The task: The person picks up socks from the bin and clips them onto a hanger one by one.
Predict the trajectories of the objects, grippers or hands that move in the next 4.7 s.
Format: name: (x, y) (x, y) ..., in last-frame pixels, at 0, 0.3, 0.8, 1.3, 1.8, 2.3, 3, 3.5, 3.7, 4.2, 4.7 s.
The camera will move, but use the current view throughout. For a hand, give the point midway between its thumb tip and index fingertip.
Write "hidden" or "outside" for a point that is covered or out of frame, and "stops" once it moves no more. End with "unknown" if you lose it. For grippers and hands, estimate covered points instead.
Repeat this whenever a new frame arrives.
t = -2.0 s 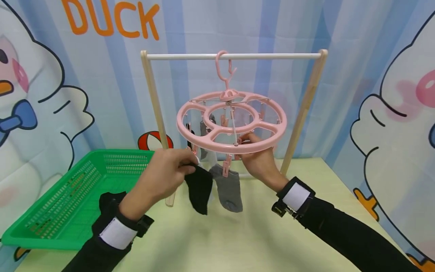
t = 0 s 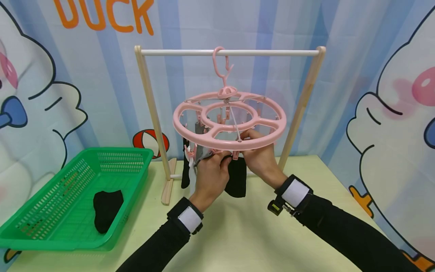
left hand: (230, 154) (230, 154) (229, 151) (227, 148) (225, 155) (228, 166) (234, 151) (234, 141) (234, 142) (235, 144) (230, 142)

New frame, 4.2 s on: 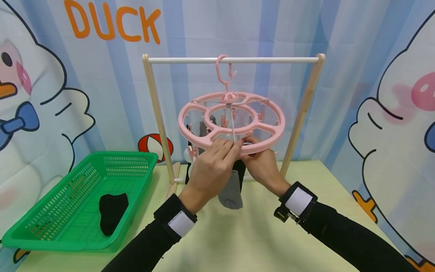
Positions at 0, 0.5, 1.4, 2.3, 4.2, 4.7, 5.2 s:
black sock: (113, 212) (113, 212) (113, 212) (113, 212) hidden (118, 214) (123, 200)
pink round clip hanger: (232, 119) (229, 119) (221, 117) (227, 119) stops
left hand: (238, 147) (233, 145) (219, 143) (202, 145) unknown
right hand: (236, 144) (235, 150) (245, 173) (234, 164) stops

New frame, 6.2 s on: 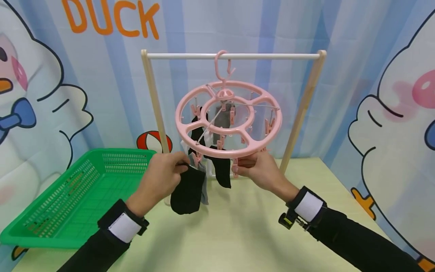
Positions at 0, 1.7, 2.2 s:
black sock: (188, 190) (236, 194) (236, 193)
left hand: (191, 164) (228, 170) (228, 170)

